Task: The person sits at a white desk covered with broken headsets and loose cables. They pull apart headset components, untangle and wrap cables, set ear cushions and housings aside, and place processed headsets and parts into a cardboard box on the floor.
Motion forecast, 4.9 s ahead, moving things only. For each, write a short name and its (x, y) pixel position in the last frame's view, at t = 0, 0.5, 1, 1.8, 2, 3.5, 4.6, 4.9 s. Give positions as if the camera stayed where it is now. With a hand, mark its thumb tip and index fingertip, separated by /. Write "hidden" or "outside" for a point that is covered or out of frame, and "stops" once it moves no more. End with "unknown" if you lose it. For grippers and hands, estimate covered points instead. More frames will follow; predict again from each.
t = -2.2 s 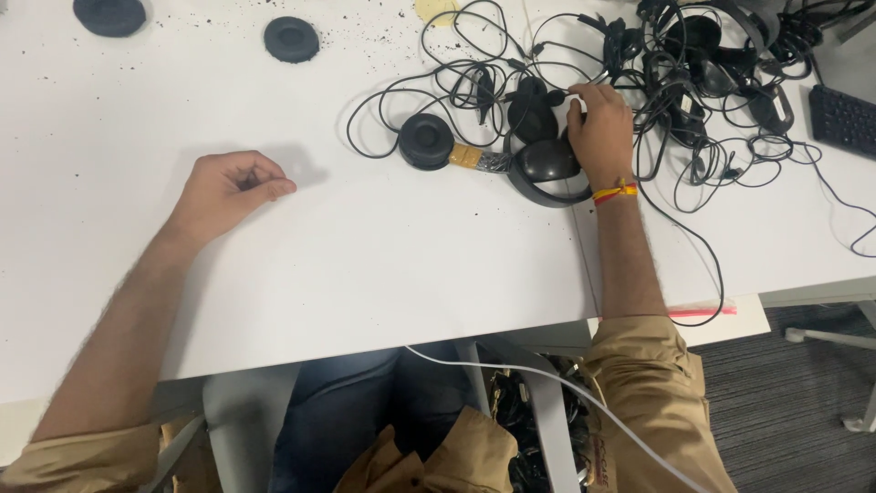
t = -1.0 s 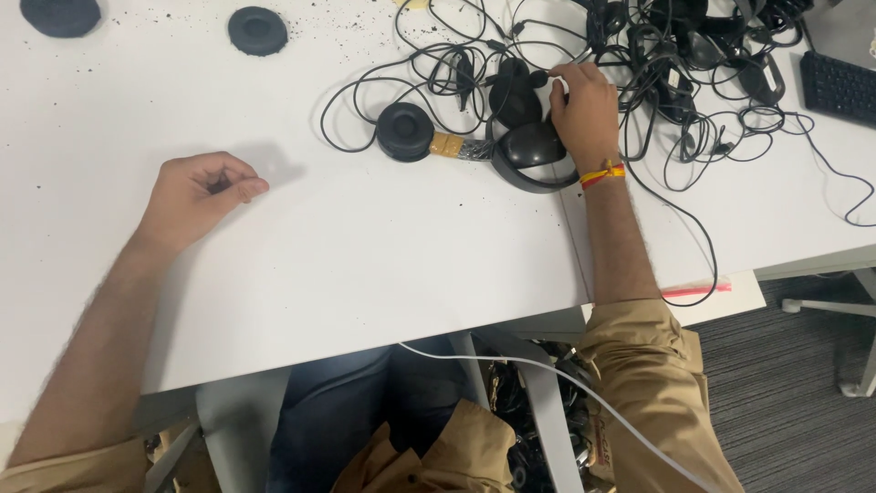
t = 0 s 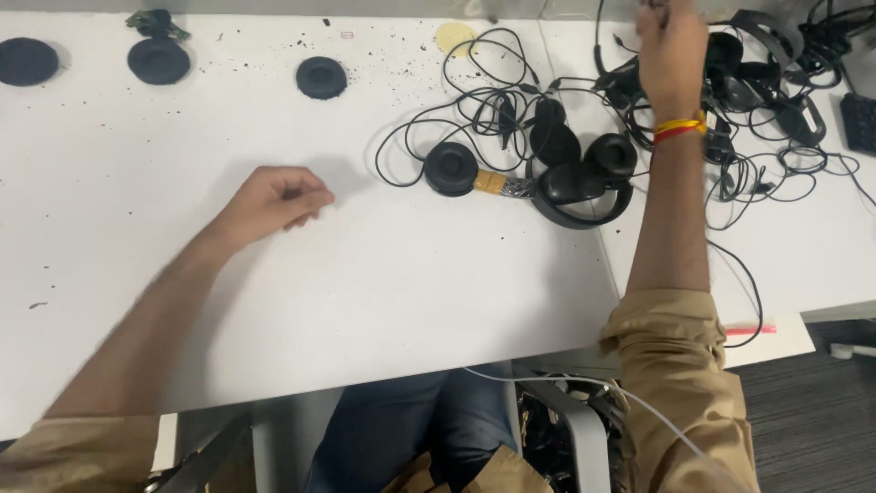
black headset with boom microphone and USB cable: (623, 75) (452, 113) (349, 66) (370, 24) (371, 26) (332, 165) (243, 142) (289, 191)
left hand: (327, 197)/(324, 202) (405, 82)/(389, 38) outside (362, 1)/outside (370, 13)/outside (319, 163)/(341, 154) (228, 132)/(247, 107) (268, 138)/(286, 141)
right hand: (641, 25)/(644, 25) (481, 64)/(471, 51) (418, 117)/(403, 64) (427, 40)/(413, 13) (433, 49)/(426, 25) (347, 175)/(343, 151) (333, 206)/(333, 204) (331, 198)/(340, 166)

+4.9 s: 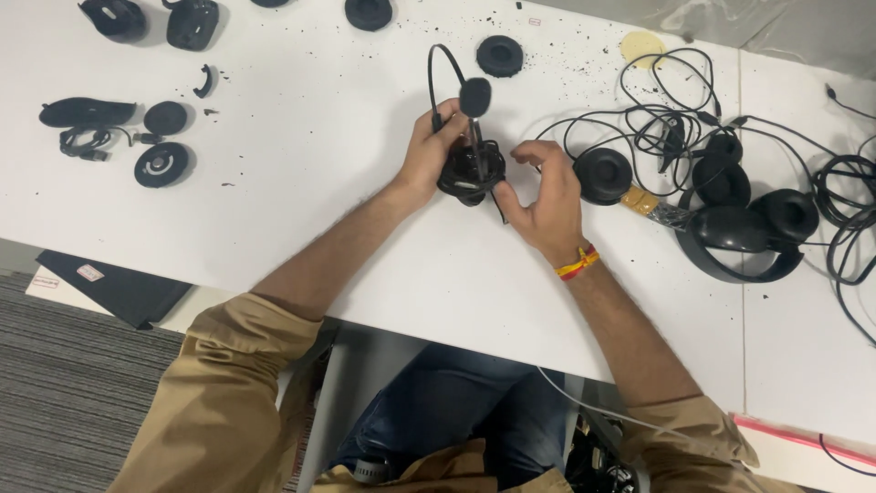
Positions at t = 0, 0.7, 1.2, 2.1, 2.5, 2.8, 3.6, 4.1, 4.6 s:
black headset with boom microphone and USB cable: (468, 162) (471, 147) (503, 152) (517, 162) (502, 171) (504, 122) (483, 94) (470, 64) (399, 57)
left hand: (465, 110)/(478, 116) (430, 96)/(440, 92) (481, 146)/(500, 126) (490, 150)/(509, 160) (493, 166)/(497, 160) (479, 136)/(479, 124) (438, 96)/(429, 88) (426, 77)/(424, 69) (338, 41)/(352, 41)
right hand: (503, 178)/(523, 152) (511, 184)/(520, 188) (512, 162)/(515, 147) (542, 162)/(558, 162) (533, 192)/(515, 166) (498, 178)/(517, 144) (574, 147)/(585, 156) (508, 166)/(512, 157) (661, 134)/(661, 129)

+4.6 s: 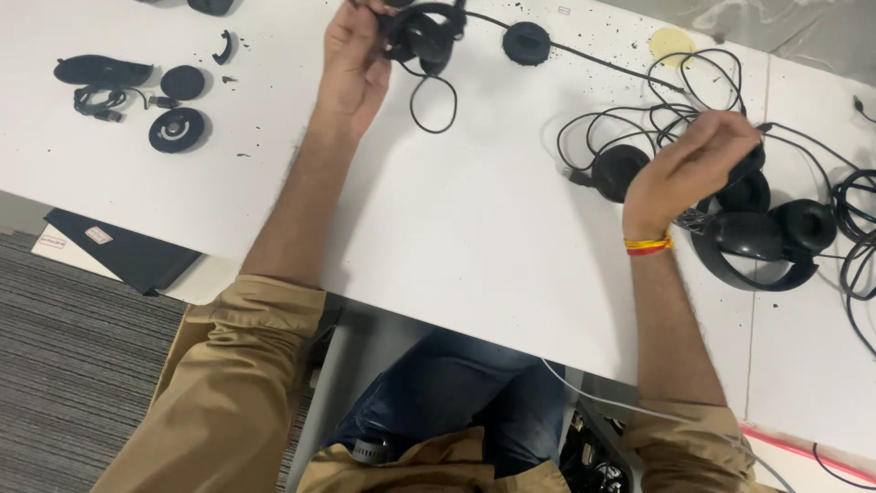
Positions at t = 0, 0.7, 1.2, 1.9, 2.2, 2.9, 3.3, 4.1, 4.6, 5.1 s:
black headset with boom microphone and USB cable: (424, 32) (500, 117) (472, 82) (502, 90) (520, 115) (490, 57) (389, 14) (499, 94) (511, 94) (516, 111)
left hand: (363, 12)/(376, 13) (470, 112)/(465, 104) (413, 53)/(417, 48) (465, 91)/(457, 89) (486, 126)/(478, 125) (443, 60)/(431, 55) (333, 3)/outside (461, 101)/(447, 101) (464, 96)/(448, 93) (480, 105)/(468, 99)
right hand: (692, 126)/(692, 121) (552, 140)/(548, 128) (523, 172)/(532, 174) (561, 168)/(575, 145) (539, 150)/(565, 121) (488, 200)/(489, 191) (642, 137)/(648, 143) (541, 157)/(587, 102) (509, 171)/(537, 134) (540, 155)/(561, 115)

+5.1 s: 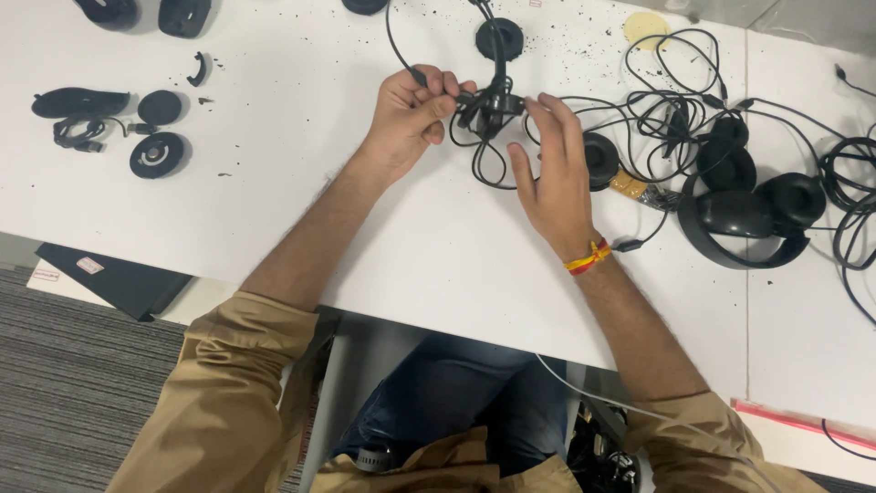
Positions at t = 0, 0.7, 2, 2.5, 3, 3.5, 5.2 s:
black headset with boom microphone and USB cable: (490, 103) (503, 140) (493, 138) (413, 89) (411, 114) (408, 105) (436, 84)
left hand: (453, 100)/(441, 95) (460, 125)/(451, 124) (429, 182)/(497, 85) (399, 108)/(398, 49) (413, 118)/(395, 66) (412, 134)/(394, 79) (441, 95)/(419, 69)
right hand: (516, 145)/(534, 103) (632, 100)/(629, 99) (488, 201)/(482, 193) (754, 172)/(748, 167) (741, 132)/(743, 137) (837, 202)/(833, 185) unknown

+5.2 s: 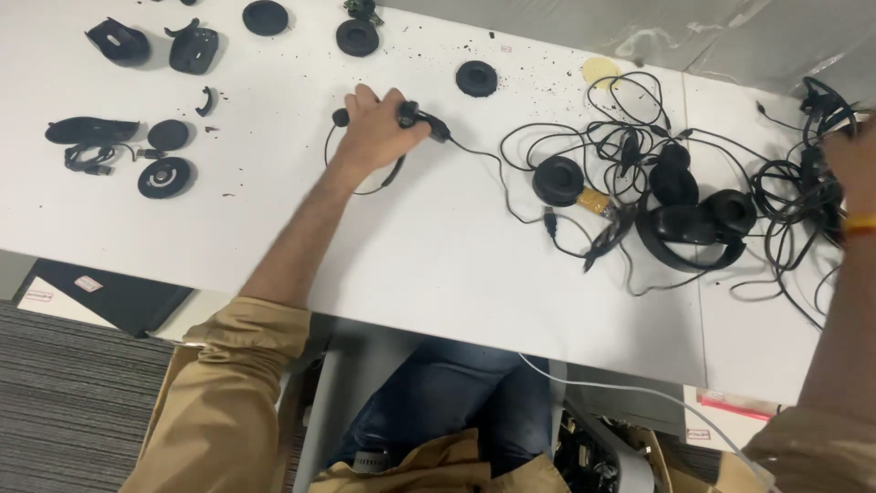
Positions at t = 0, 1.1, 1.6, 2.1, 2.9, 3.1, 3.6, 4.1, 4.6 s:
black headset with boom microphone and USB cable: (416, 122) (444, 150) (446, 149) (437, 121) (456, 127) (454, 118) (456, 120) (444, 159) (439, 123)
left hand: (421, 131)/(400, 109) (448, 194)/(441, 163) (449, 186)/(444, 165) (444, 145)/(445, 138) (428, 120)/(472, 130) (417, 118)/(453, 123) (444, 142)/(452, 101) (454, 143)/(439, 136) (422, 98)/(444, 122)

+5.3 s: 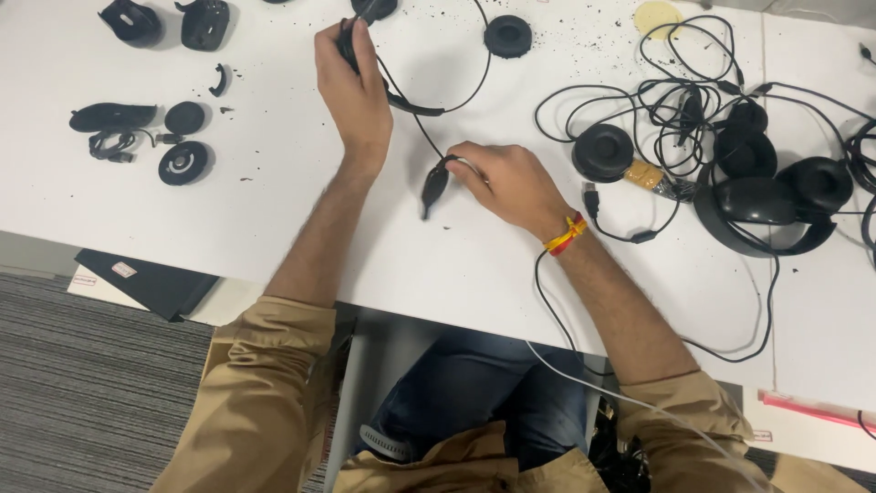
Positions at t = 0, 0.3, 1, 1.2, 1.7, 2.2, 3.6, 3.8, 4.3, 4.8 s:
black headset with boom microphone and USB cable: (376, 55) (325, 38) (424, 122) (435, 123) (410, 71) (386, 60) (407, 153) (404, 137) (393, 69) (394, 62)
left hand: (358, 28)/(354, 27) (307, 11)/(302, 17) (428, 100)/(430, 104) (437, 98)/(443, 108) (388, 37)/(399, 52) (385, 37)/(368, 30) (432, 157)/(433, 155) (412, 100)/(425, 113) (353, 33)/(372, 46) (400, 46)/(381, 37)
right hand: (451, 170)/(453, 161) (462, 168)/(466, 159) (615, 68)/(608, 58) (600, 66)/(588, 67) (469, 156)/(476, 154) (443, 183)/(454, 174) (514, 186)/(495, 175) (531, 131)/(521, 148) (453, 163)/(462, 160) (435, 186)/(452, 183)

